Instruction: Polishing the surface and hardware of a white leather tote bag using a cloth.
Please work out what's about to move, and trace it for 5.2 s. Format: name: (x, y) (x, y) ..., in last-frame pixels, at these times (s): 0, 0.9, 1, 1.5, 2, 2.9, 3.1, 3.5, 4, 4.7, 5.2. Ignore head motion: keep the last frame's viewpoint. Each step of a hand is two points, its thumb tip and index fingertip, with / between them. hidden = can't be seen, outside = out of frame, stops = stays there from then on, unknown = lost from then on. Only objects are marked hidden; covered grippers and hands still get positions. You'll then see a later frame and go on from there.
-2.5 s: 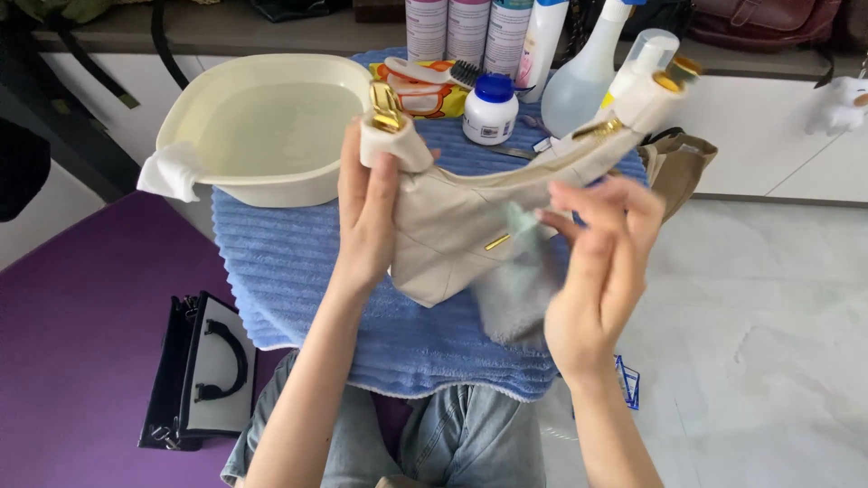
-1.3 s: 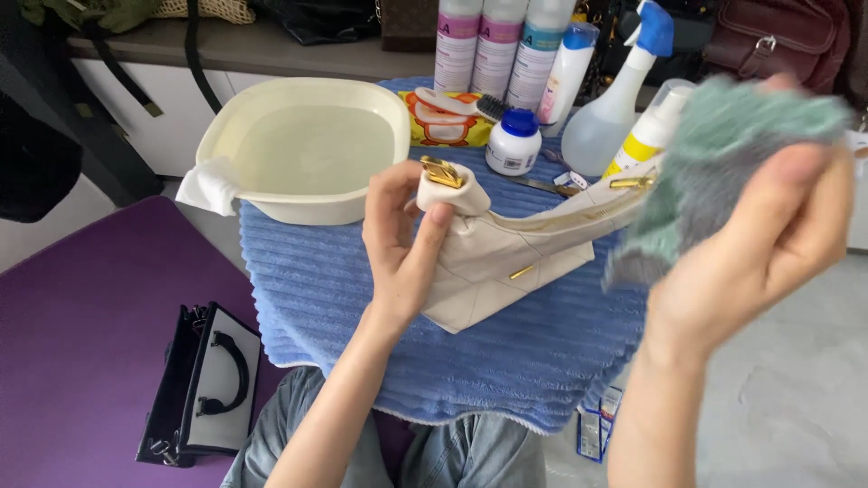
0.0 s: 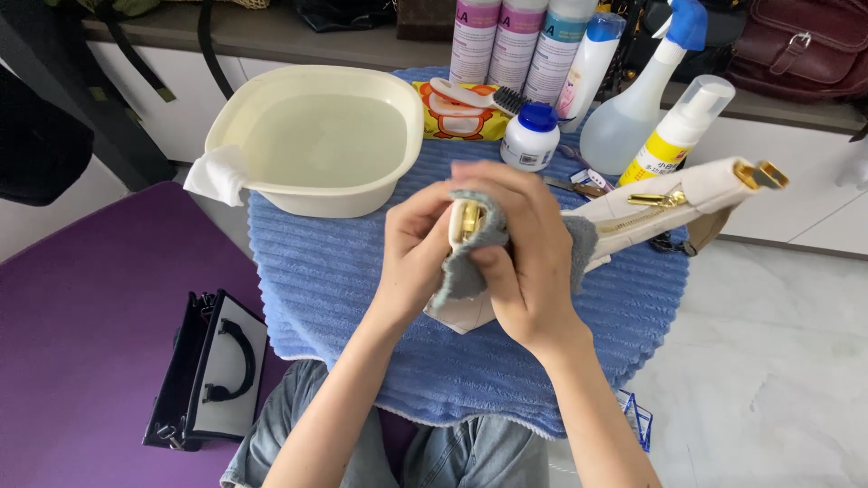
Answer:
white quilted leather bag with gold hardware: (542, 258) (541, 263) (533, 251) (541, 198) (532, 196) (526, 205) (527, 205) (529, 205) (524, 200) stops
gray and green polishing cloth: (481, 247) (551, 181) (554, 168) (529, 89) (544, 91) (476, 143) (488, 143) (478, 143) (557, 148) (548, 182) (536, 171)
left hand: (467, 199)/(488, 197) (497, 210)/(494, 175) (493, 173)/(503, 145) (497, 112)/(485, 78) (445, 111)/(441, 83) (455, 127)/(443, 112) (459, 131)/(448, 114) (455, 135)/(448, 120) (462, 124)/(454, 97) (469, 129)/(484, 101) (463, 130)/(457, 106)
right hand: (477, 248)/(453, 183) (589, 165)/(543, 187) (578, 162)/(580, 143) (554, 62)/(541, 62) (586, 51)/(554, 59) (482, 109)/(473, 104) (510, 104)/(492, 143) (484, 110)/(483, 138) (573, 80)/(542, 73) (505, 114)/(506, 116) (510, 98)/(487, 72)

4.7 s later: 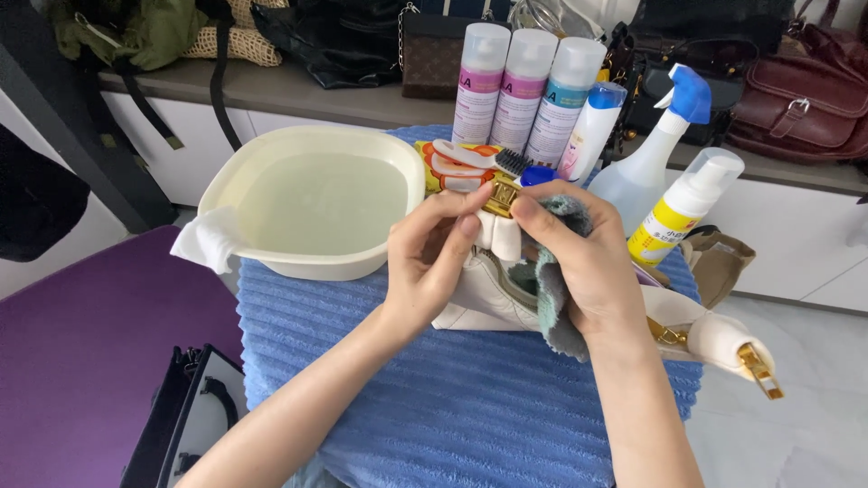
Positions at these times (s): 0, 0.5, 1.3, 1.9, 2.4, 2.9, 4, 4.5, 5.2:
white quilted leather bag with gold hardware: (529, 298) (531, 300) (522, 306) (522, 299) (525, 292) (535, 283) (514, 301) (503, 300) (501, 303)
gray and green polishing cloth: (559, 271) (547, 264) (544, 267) (507, 208) (521, 248) (511, 233) (560, 234) (511, 243) (502, 250)
left hand: (474, 216)/(490, 189) (467, 216)/(461, 190) (467, 217)/(443, 198) (458, 208)/(437, 192) (468, 209)/(438, 192) (472, 209)/(436, 198) (495, 223)/(502, 192) (472, 207)/(476, 181) (469, 217)/(470, 167)
right hand: (512, 200)/(513, 199) (518, 190)/(493, 159) (526, 147)/(488, 175) (502, 212)/(488, 171) (537, 191)/(526, 259) (523, 209)/(517, 147) (633, 166)/(568, 119) (525, 200)/(516, 146) (500, 226)/(503, 194)

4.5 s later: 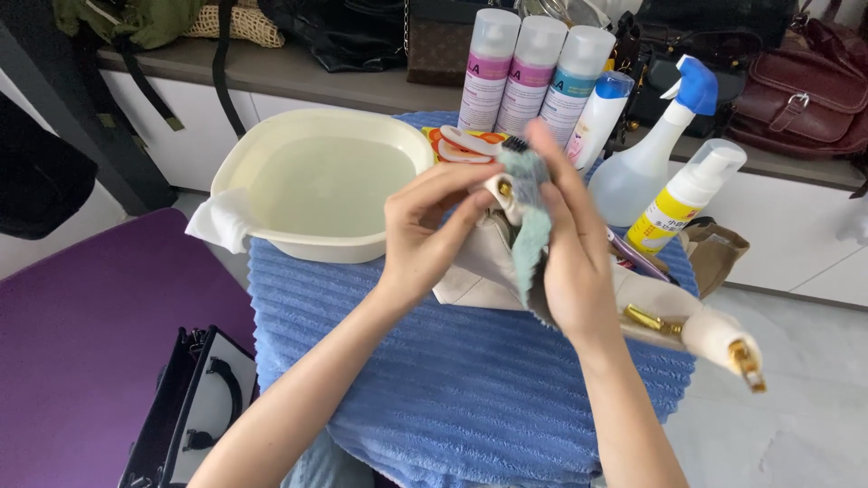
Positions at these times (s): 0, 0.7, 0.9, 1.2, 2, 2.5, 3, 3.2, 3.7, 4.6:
white quilted leather bag with gold hardware: (522, 278) (521, 281) (516, 281) (517, 278) (520, 275) (524, 280) (546, 279) (534, 277) (543, 295) (528, 262)
gray and green polishing cloth: (532, 224) (521, 231) (530, 235) (569, 194) (522, 223) (535, 230) (472, 253) (513, 290) (527, 256) (612, 251)
left hand: (495, 188)/(500, 163) (492, 198)/(494, 149) (488, 195)/(500, 171) (492, 190)/(485, 163) (484, 191)/(478, 184) (487, 191)/(481, 181) (473, 178)/(452, 175) (462, 173)/(430, 171) (501, 199)/(500, 227) (483, 195)/(483, 173)
right hand: (547, 182)/(540, 130) (519, 208)/(524, 177) (520, 211)/(546, 217) (591, 163)/(579, 171) (493, 212)/(506, 151) (534, 207)/(543, 158) (482, 267)/(519, 188) (546, 267)/(525, 223) (555, 229)/(595, 170) (604, 284)/(610, 253)

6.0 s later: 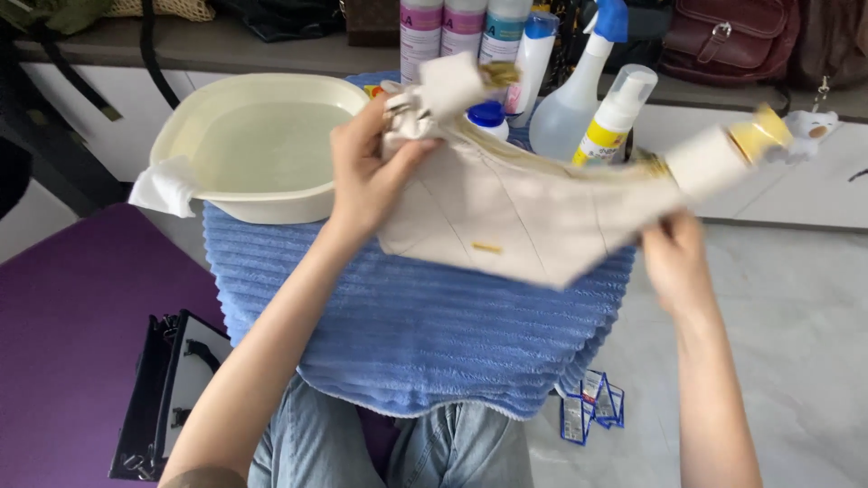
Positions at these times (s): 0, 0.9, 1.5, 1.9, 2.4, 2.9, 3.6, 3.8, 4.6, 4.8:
white quilted leather bag with gold hardware: (509, 210) (494, 240) (467, 213) (457, 218) (458, 227) (443, 213) (438, 222) (441, 226) (441, 224) (455, 234)
gray and green polishing cloth: hidden (578, 278) (535, 239) (513, 270) (563, 289) (484, 284) (474, 262) (439, 283) (467, 258) (452, 276)
left hand: (436, 137)/(419, 123) (490, 231)/(507, 163) (491, 239)/(509, 198) (479, 245)/(479, 234) (489, 242)/(493, 235) (466, 247)/(475, 207) (414, 263)/(411, 212) (399, 279)/(400, 224) (462, 299)/(414, 240) (470, 291)/(400, 231)
right hand: (639, 208)/(625, 189) (552, 269)/(562, 237) (536, 272)/(550, 231) (517, 300)/(526, 293) (573, 292)/(594, 282) (449, 306)/(498, 236) (480, 316)/(480, 196) (446, 313)/(435, 254) (495, 277)/(466, 225) (458, 311)/(441, 269)

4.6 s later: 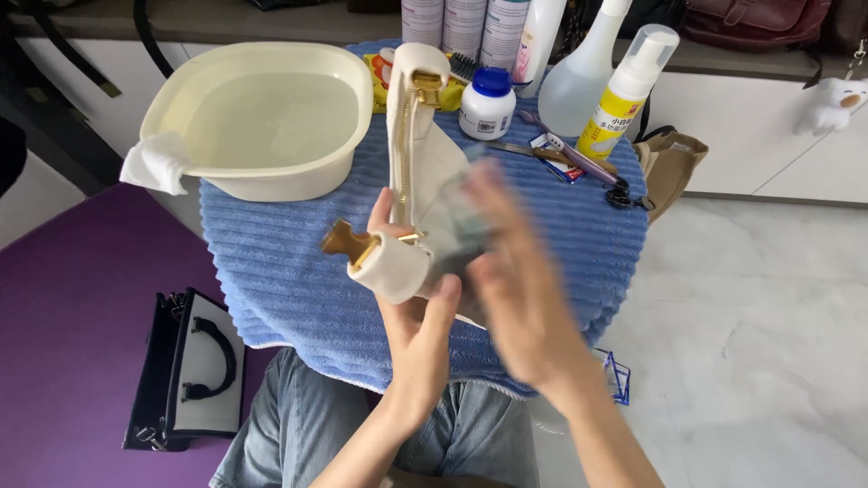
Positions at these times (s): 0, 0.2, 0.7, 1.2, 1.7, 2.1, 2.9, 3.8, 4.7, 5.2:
white quilted leather bag with gold hardware: (431, 197) (447, 207) (473, 206) (498, 197) (480, 174) (473, 191) (480, 197) (469, 196) (555, 217) (513, 223)
gray and green polishing cloth: (458, 233) (446, 252) (523, 297) (599, 204) (438, 227) (497, 286) (473, 295) (493, 222) (688, 309) (635, 244)
left hand: (452, 276)/(404, 213) (463, 268)/(389, 204) (490, 241)/(465, 164) (436, 159)/(444, 90) (403, 124)/(384, 104) (406, 126)/(392, 108) (414, 132)/(395, 122) (438, 153)/(434, 132) (464, 127)/(463, 119) (428, 152)/(380, 161)
right hand: (487, 253)/(459, 197) (451, 289)/(435, 245) (525, 328)/(528, 288) (642, 214)/(624, 219) (404, 292)/(417, 218) (508, 321)/(482, 288) (512, 309)/(459, 312) (480, 246)/(491, 234) (700, 254)/(676, 207) (628, 189)/(594, 176)

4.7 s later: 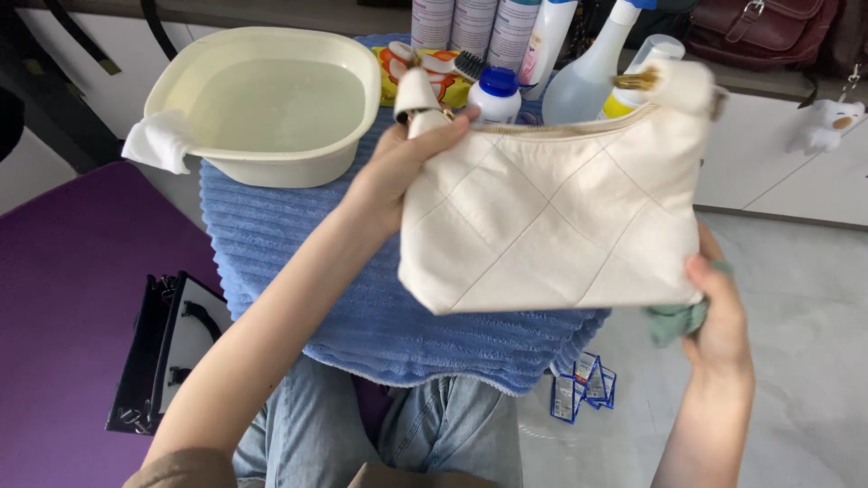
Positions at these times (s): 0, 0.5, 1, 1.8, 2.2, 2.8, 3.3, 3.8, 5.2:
white quilted leather bag with gold hardware: (553, 217) (511, 221) (511, 215) (505, 208) (490, 215) (482, 217) (499, 219) (496, 220) (479, 229)
gray and green polishing cloth: (678, 314) (630, 249) (512, 232) (470, 254) (546, 228) (524, 223) (645, 198) (467, 259) (525, 225)
left hand: (470, 122)/(468, 115) (431, 146)/(381, 153) (458, 289)/(473, 252) (443, 289)/(456, 265) (469, 268)/(472, 246) (462, 273)/(473, 250) (460, 256)/(462, 239) (435, 249)/(435, 248) (434, 252)/(435, 256)
right hand: (693, 260)/(671, 215) (626, 194)/(593, 180) (478, 273)/(474, 243) (477, 278)/(463, 219) (547, 221)/(563, 173) (540, 203)/(541, 215) (673, 170)/(663, 197) (462, 263)/(465, 204) (516, 255)/(544, 204)

